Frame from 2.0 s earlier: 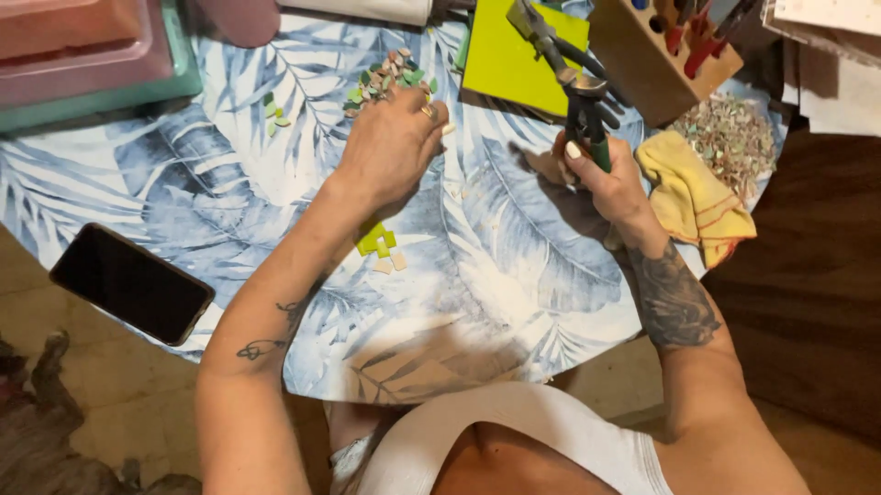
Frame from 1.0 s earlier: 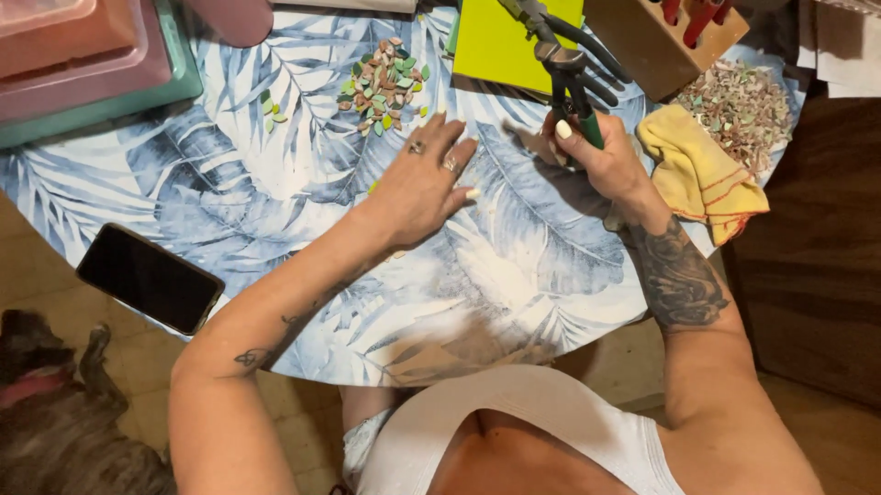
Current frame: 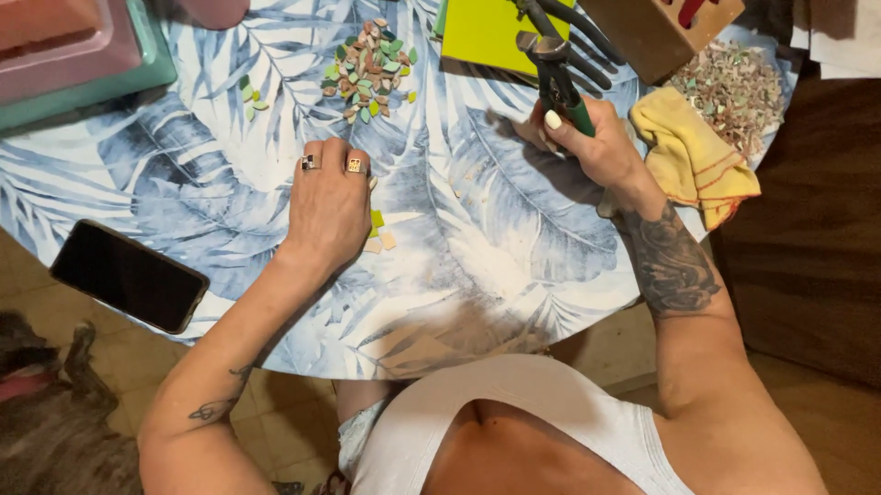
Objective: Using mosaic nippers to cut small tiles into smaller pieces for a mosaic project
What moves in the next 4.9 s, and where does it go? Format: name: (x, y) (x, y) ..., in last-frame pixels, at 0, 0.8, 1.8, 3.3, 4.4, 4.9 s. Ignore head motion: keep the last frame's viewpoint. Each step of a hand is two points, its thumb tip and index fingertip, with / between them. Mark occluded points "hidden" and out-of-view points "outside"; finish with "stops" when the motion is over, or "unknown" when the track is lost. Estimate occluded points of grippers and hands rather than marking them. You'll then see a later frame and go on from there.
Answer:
green-handled mosaic nippers: (557, 80) (525, 113) (527, 108) (523, 122) (520, 128) (522, 129)
small lime-green tile: (397, 155) (472, 106) (463, 82) (472, 105) (468, 115) (468, 115)
left hand: (365, 181)/(355, 170) (466, 91)/(475, 87) (457, 90)/(459, 72) (465, 95)/(458, 108) (463, 105)/(455, 124) (460, 108)/(448, 137)
right hand: (546, 119)/(537, 127) (540, 132)/(543, 122) (547, 131)/(547, 106) (556, 138)/(550, 131) (551, 139)/(550, 139) (549, 134)/(555, 135)

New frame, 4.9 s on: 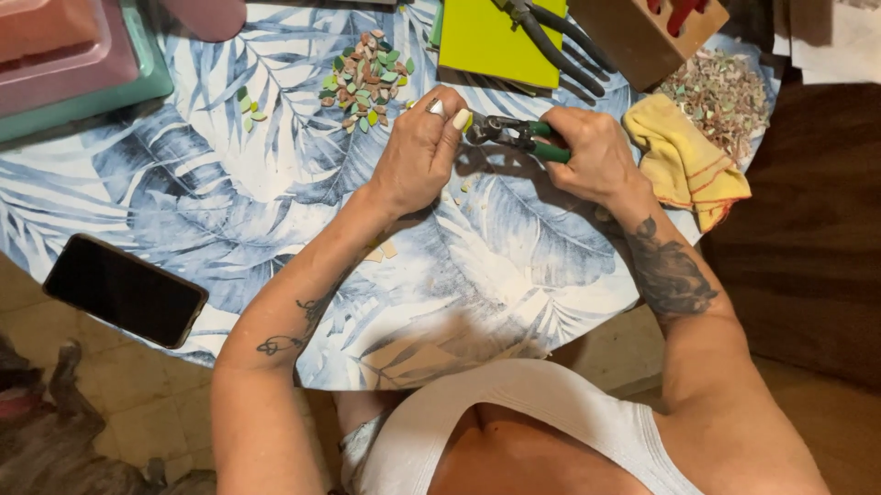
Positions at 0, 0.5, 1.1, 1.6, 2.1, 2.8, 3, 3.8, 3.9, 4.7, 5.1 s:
left hand: (460, 114)/(447, 143) (462, 114)/(447, 137) (460, 118)/(452, 133) (459, 119)/(449, 140) (458, 117)/(444, 140) (464, 120)/(448, 138) (460, 123)/(457, 131) (461, 122)/(444, 143) (459, 124)/(455, 135) (449, 134)/(443, 146) (452, 125)/(446, 138)
right hand: (545, 139)/(550, 140) (541, 145)/(534, 124) (544, 141)/(539, 132) (546, 142)/(549, 141) (545, 145)/(535, 128) (543, 138)/(543, 137) (546, 139)/(545, 140) (543, 144)/(535, 128) (533, 150)/(530, 125) (543, 138)/(555, 145) (544, 148)/(533, 127)

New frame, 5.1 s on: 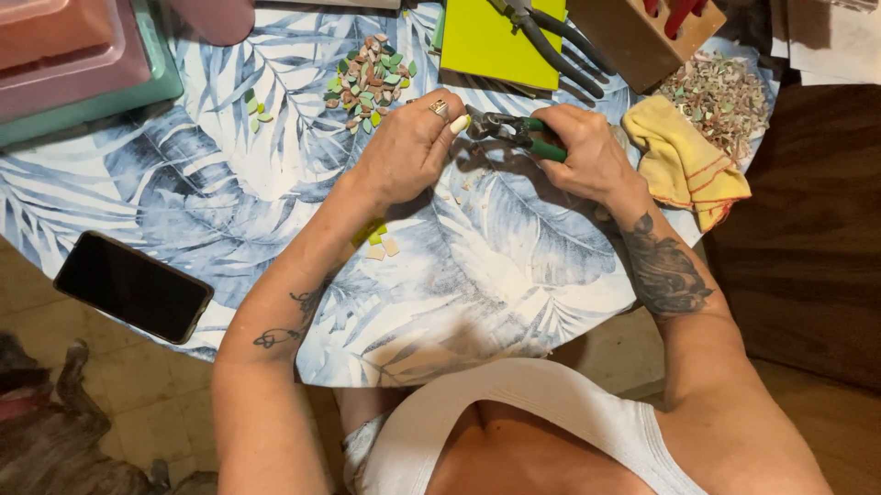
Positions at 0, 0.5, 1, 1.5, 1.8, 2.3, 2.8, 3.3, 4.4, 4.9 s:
green-handled mosaic nippers: (516, 132) (517, 133) (517, 134) (520, 129) (522, 128) (518, 142) (510, 153) (522, 131) stops
small lime-green tile: (467, 122) (467, 124) (467, 123) (470, 123) (461, 126) (461, 133) (452, 159) (469, 122) stops
left hand: (453, 123)/(447, 136) (444, 129)/(443, 140) (441, 133)/(443, 139) (465, 117)/(448, 137) (443, 128)/(441, 136) (438, 130)/(430, 138) (443, 151)/(436, 167) (457, 119)/(453, 141) stops
right hand: (544, 147)/(534, 127) (545, 145)/(538, 131) (544, 147)/(537, 133) (548, 141)/(536, 122) (550, 144)/(537, 122) (537, 149)/(531, 128) (527, 157)/(526, 136) (538, 146)/(535, 133) stops

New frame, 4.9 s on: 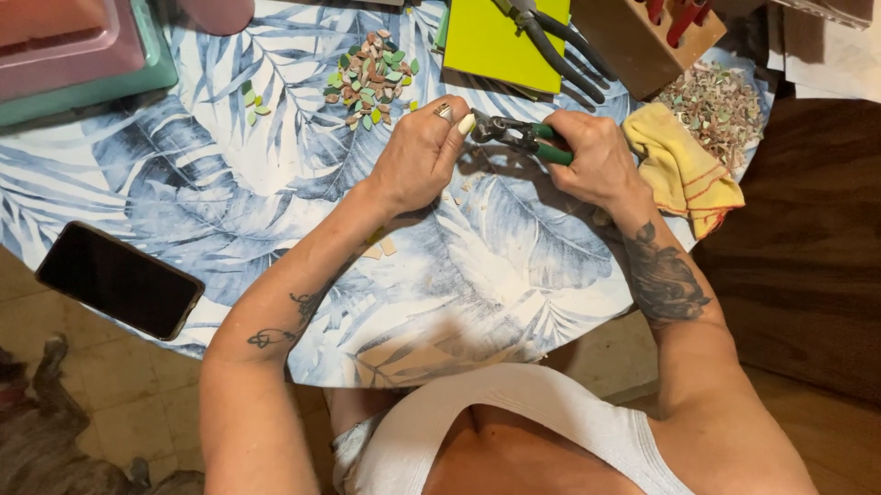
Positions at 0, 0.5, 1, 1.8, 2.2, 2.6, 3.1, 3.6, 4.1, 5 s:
small lime-green tile: (472, 125) (468, 132) (472, 124) (470, 128) (474, 124) (475, 124) (474, 127) (472, 128) (467, 133) (465, 146)
left hand: (464, 118)/(461, 138) (460, 127)/(457, 140) (462, 120)/(462, 134) (461, 126)/(457, 140) (461, 127)/(461, 139) (463, 120)/(459, 138) (464, 122)/(459, 143) (461, 127)/(457, 141) (456, 129)/(458, 140) (459, 136)/(456, 149)
right hand: (542, 146)/(544, 137) (538, 157)/(532, 126) (539, 153)/(534, 134) (537, 155)/(532, 130) (539, 150)/(534, 133) (538, 152)/(534, 135) (535, 147)/(537, 137) (534, 153)/(532, 129) (535, 159)/(528, 127) (528, 159)/(532, 140)

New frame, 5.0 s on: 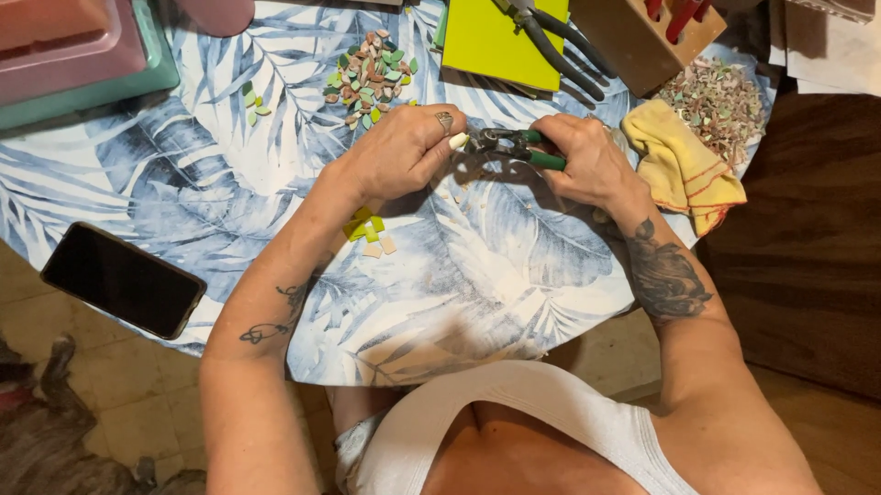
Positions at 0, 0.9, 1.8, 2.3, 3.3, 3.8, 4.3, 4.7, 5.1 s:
small lime-green tile: (464, 144) (463, 143) (467, 117) (462, 114) (463, 118) (465, 122) (469, 125) stops
left hand: (457, 135)/(455, 147) (455, 138)/(450, 148) (457, 114)/(451, 132) (453, 111)/(446, 138) (454, 118)/(437, 150) (456, 120)/(439, 150) (460, 123)/(442, 144) stops
right hand: (527, 157)/(531, 138) (532, 157)/(528, 134) (541, 155)/(532, 129) (533, 152)/(526, 126) (537, 155)/(530, 141) (541, 152)/(542, 150) stops

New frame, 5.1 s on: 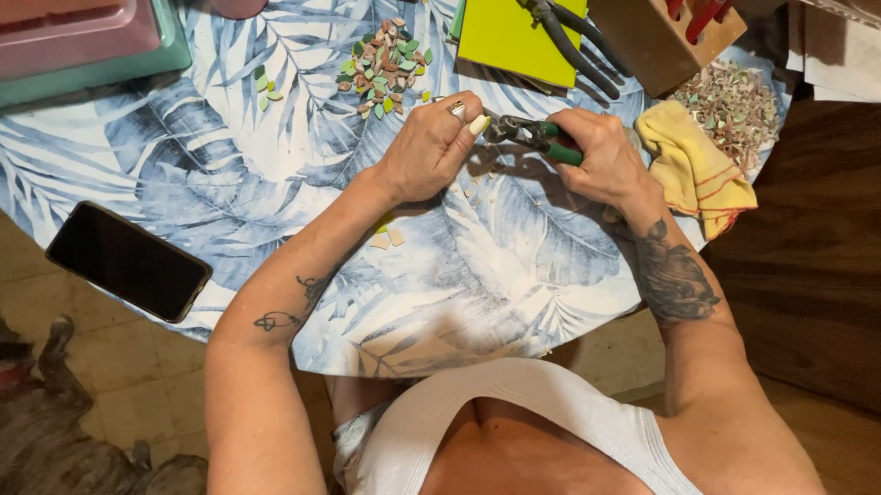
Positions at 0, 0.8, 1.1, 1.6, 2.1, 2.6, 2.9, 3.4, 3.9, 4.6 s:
small lime-green tile: (486, 124) (485, 125) (485, 127) (483, 131) (484, 134) (485, 135) (487, 137) (481, 142) (479, 145) (488, 119)
left hand: (478, 122)/(459, 141) (473, 123)/(470, 139) (474, 124)/(474, 141) (471, 125)/(470, 142) (472, 128)/(471, 143) (473, 130)/(474, 144) (472, 131)/(475, 149) (471, 135)/(471, 146) (469, 137)/(464, 150) (479, 115)/(468, 131)
right hand: (558, 148)/(550, 140) (552, 153)/(540, 128) (549, 149)/(544, 134) (551, 157)/(540, 129) (552, 157)/(542, 131) (546, 157)/(544, 139) (547, 155)/(544, 137) (546, 160)/(537, 135) (546, 162)/(534, 135) (565, 150)/(550, 129)

